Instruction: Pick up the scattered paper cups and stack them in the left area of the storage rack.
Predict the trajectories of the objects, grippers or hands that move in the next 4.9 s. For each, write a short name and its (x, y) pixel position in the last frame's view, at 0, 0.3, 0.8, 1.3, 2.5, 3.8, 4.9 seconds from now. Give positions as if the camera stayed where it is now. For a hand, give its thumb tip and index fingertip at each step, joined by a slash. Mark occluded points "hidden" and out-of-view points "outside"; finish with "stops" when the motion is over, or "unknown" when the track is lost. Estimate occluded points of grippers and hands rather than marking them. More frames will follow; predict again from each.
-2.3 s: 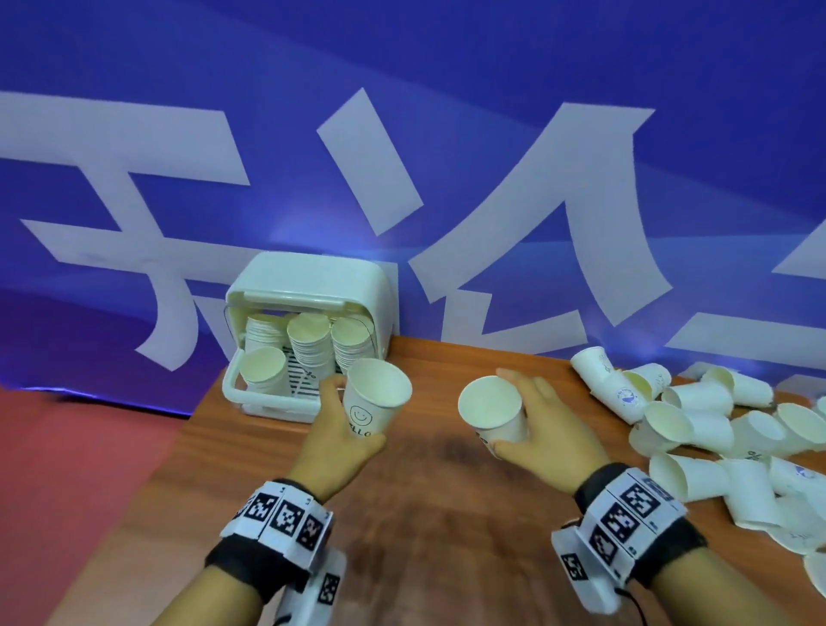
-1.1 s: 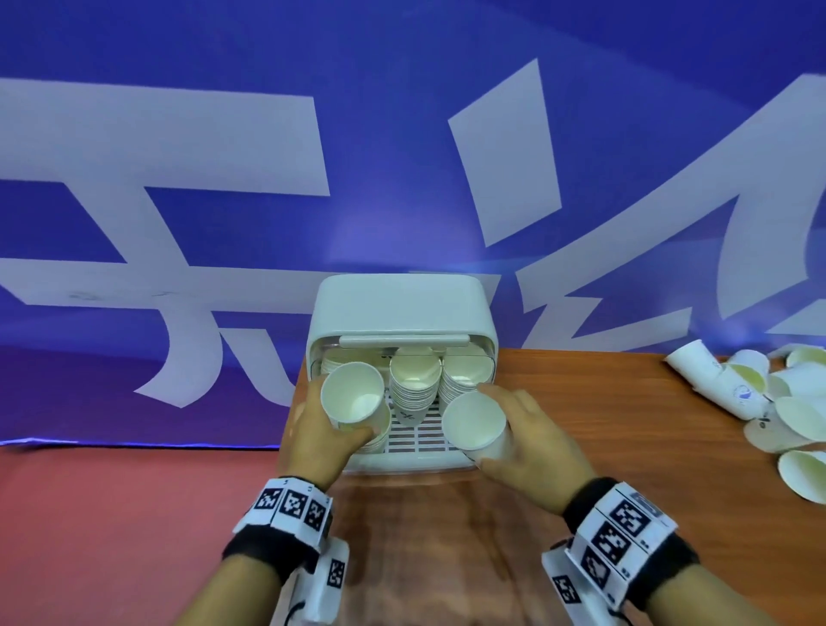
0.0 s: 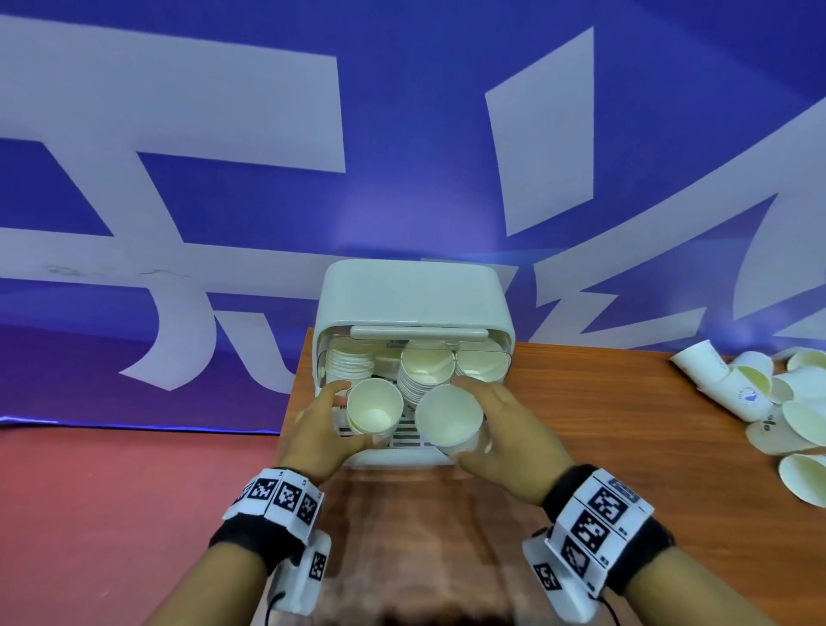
white paper cup with black print: (450, 418) (402, 385) (371, 399) (375, 407) stops
white paper cup: (786, 428) (786, 428) (786, 428) (786, 428) (786, 428) (784, 447) (738, 460)
white paper cup with blue logo: (805, 479) (805, 479) (805, 479) (805, 479) (805, 479) (803, 474) (748, 468)
left hand: (383, 442)/(353, 382) (373, 449)/(340, 376) (378, 451)/(342, 375) (379, 460)/(344, 374) (799, 518)/(759, 453) (797, 442)/(787, 431) (763, 454)/(754, 436)
right hand: (451, 454)/(449, 375) (396, 421)/(406, 343) (368, 430)/(378, 360) (401, 439)/(399, 378) outside/(820, 481) outside outside/(820, 467)

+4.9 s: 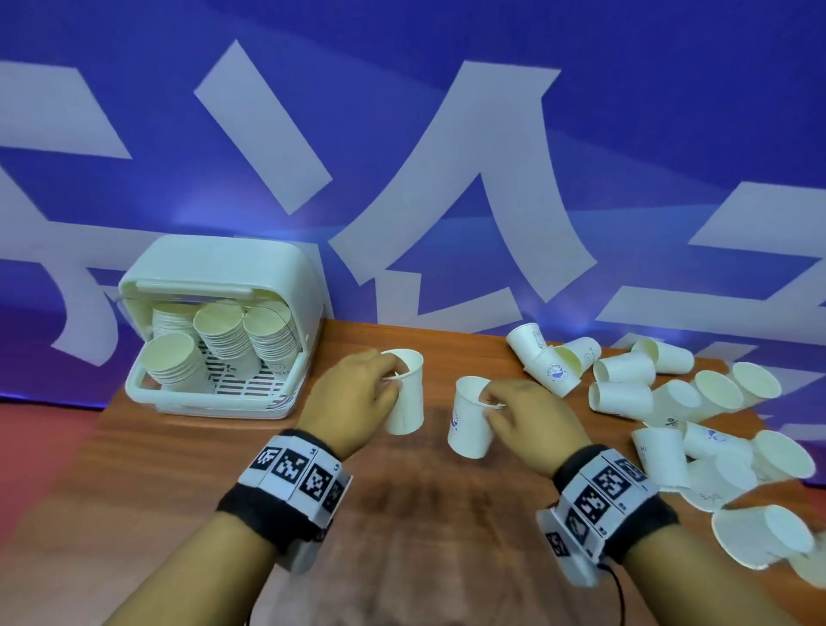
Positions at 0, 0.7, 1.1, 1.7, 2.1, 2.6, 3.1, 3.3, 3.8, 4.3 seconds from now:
white paper cup: (403, 391) (204, 387) (113, 309) (137, 338) (161, 354) (158, 350) (111, 342) hidden hidden hidden
white paper cup with blue logo: (471, 417) (302, 392) (251, 381) (248, 381) (250, 384) (238, 381) (170, 336) (162, 339) (168, 352) (162, 350)
left hand: (398, 379)/(406, 367) (187, 361)/(204, 360) (108, 336)/(112, 332) (121, 360)/(131, 366) (145, 381)/(151, 379) (147, 369)/(165, 360) (111, 340)/(117, 310) (88, 344)/(106, 305) (95, 345)/(115, 309) (153, 365)/(178, 333)
right hand: (488, 408)/(484, 404) (282, 375)/(283, 372) (224, 364)/(228, 362) (222, 363)/(226, 363) (225, 367)/(229, 366) (210, 363)/(215, 360) (138, 331)/(144, 331) (129, 338)/(136, 336) (147, 347)/(148, 344) (215, 386)/(215, 384)

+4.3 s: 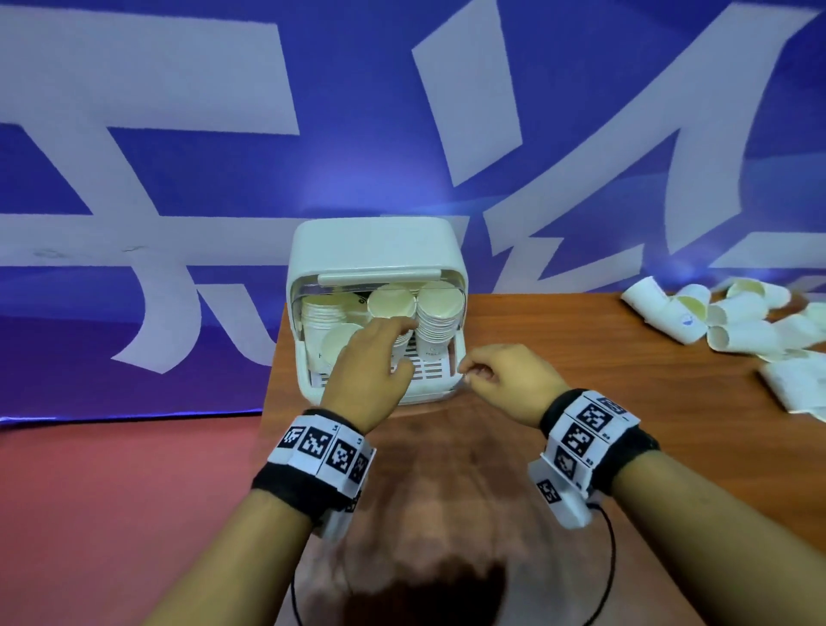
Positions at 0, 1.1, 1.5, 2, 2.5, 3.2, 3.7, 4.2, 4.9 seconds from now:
white paper cup with blue logo: hidden outside outside outside outside outside (748, 440) (552, 383) (332, 323)
white paper cup: hidden outside outside outside outside outside (747, 404) (618, 359) (470, 349)
left hand: (410, 360)/(416, 324) (783, 427)/(788, 416) outside outside outside outside (746, 455)/(714, 446) (550, 391)/(543, 379) (328, 362)/(345, 348)
right hand: (469, 373)/(458, 372) outside outside outside outside outside outside/(807, 412) (670, 357)/(648, 358) (486, 344)/(475, 341)

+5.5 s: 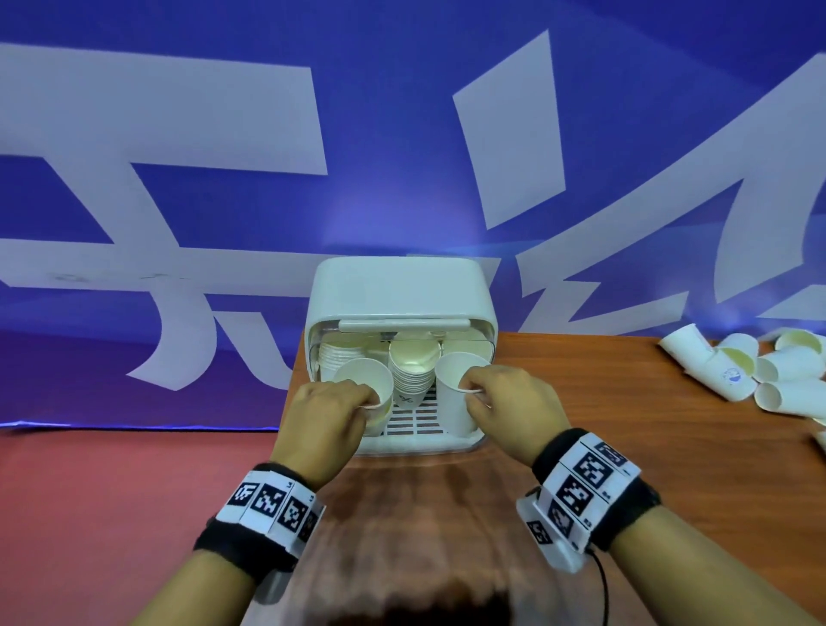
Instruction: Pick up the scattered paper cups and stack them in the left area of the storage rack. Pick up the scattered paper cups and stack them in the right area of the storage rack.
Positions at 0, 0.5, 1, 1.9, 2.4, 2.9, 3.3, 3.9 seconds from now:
white paper cup with blue logo: (365, 388) (366, 392) (350, 398) hidden hidden hidden hidden hidden
white paper cup: (458, 392) (437, 394) (371, 368) (364, 389) stops
white paper cup with line drawing: (685, 346) (685, 346) (685, 346) (685, 346) (685, 346) (685, 346) (690, 340) (687, 363)
white paper cup with blue logo: (723, 376) (723, 376) (723, 376) (723, 376) (723, 376) (723, 376) (707, 369) (704, 397)
left hand: (357, 413)/(372, 414) (355, 412)/(372, 404) (362, 427)/(339, 352) (528, 426)/(530, 388) (725, 413)/(715, 377) (712, 375)/(695, 343) (700, 348)/(680, 319) (683, 360)/(684, 341)
right hand: (472, 391)/(460, 386) (451, 391)/(440, 387) (390, 384)/(381, 380) (588, 435)/(574, 419) (786, 428)/(762, 403) (766, 388)/(746, 352) (724, 380)/(713, 342) (729, 414)/(709, 366)

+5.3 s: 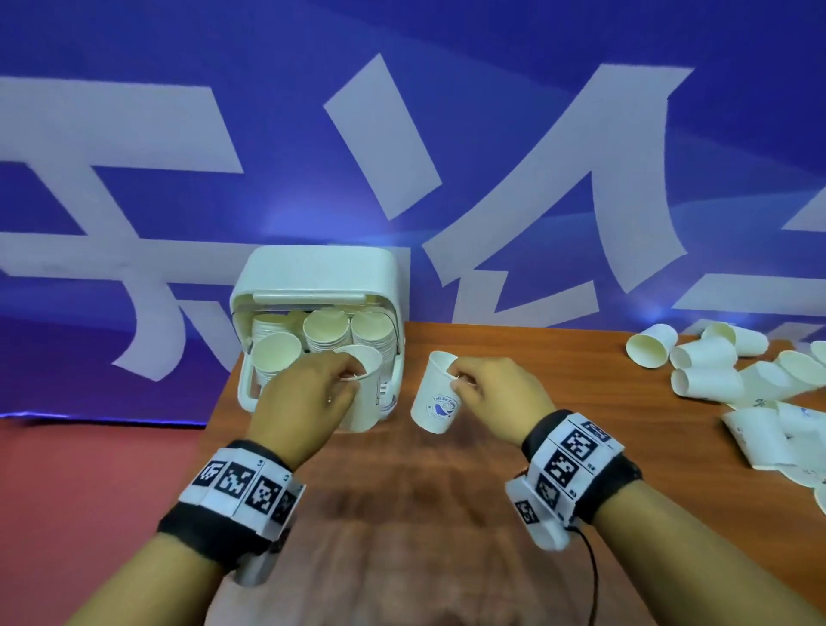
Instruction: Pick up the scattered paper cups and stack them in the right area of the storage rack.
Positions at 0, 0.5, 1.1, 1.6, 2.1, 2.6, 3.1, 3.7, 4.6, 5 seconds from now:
white paper cup with line drawing: (359, 386) (242, 334) (247, 340) (263, 356) (249, 357) hidden hidden hidden hidden hidden
white paper cup with blue logo: (438, 392) (375, 374) (346, 378) (341, 378) (276, 321) (274, 354) stops
left hand: (356, 381)/(362, 373) (245, 356)/(254, 348) (252, 365)/(253, 365) (253, 374)/(272, 370) (237, 362)/(232, 309) (239, 364)/(239, 316) (336, 375)/(347, 354) (549, 410)/(552, 392) (683, 368)/(673, 342) (678, 363)/(662, 337)
right hand: (456, 379)/(450, 378) (373, 366)/(372, 365) (335, 368)/(334, 367) (326, 369)/(327, 367) (259, 329)/(262, 329) (266, 358)/(257, 344) (384, 387)/(379, 383) (606, 418)/(590, 415) (740, 379)/(732, 361) (727, 382)/(715, 366)

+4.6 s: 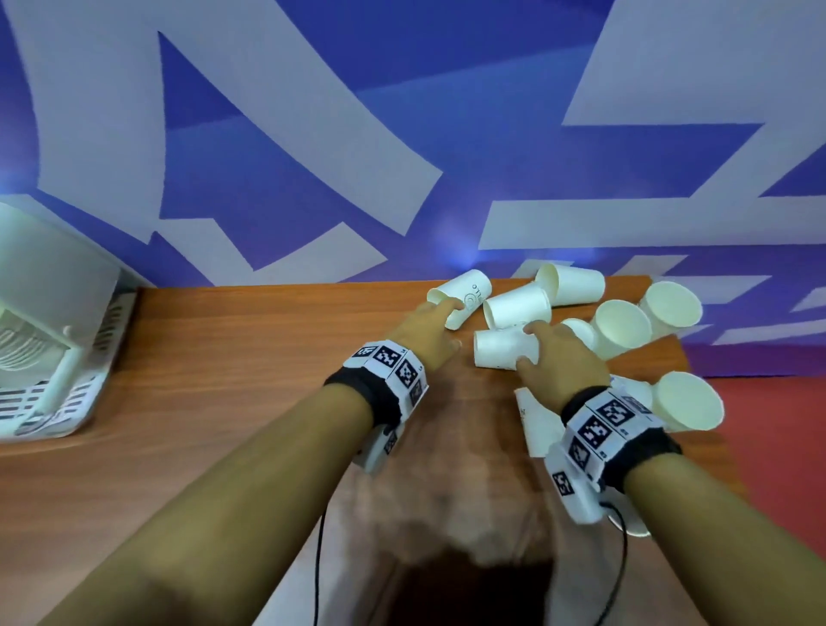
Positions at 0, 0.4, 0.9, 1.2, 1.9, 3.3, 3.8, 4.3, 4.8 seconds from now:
white paper cup with smiley face: (461, 296) (459, 294) (378, 353) (263, 363) outside outside outside hidden hidden
white paper cup with blue logo: (505, 347) (500, 349) (469, 366) (368, 372) (140, 405) outside outside outside outside
left hand: (457, 343)/(459, 304) (471, 330)/(465, 293) (364, 328)/(373, 323) (243, 358)/(254, 341) outside outside outside outside (82, 502)/(110, 472)
right hand: (522, 355)/(527, 328) (519, 355)/(519, 330) (480, 368)/(464, 339) (369, 388)/(350, 372) (116, 432)/(107, 417) outside outside outside (219, 523)/(215, 505)

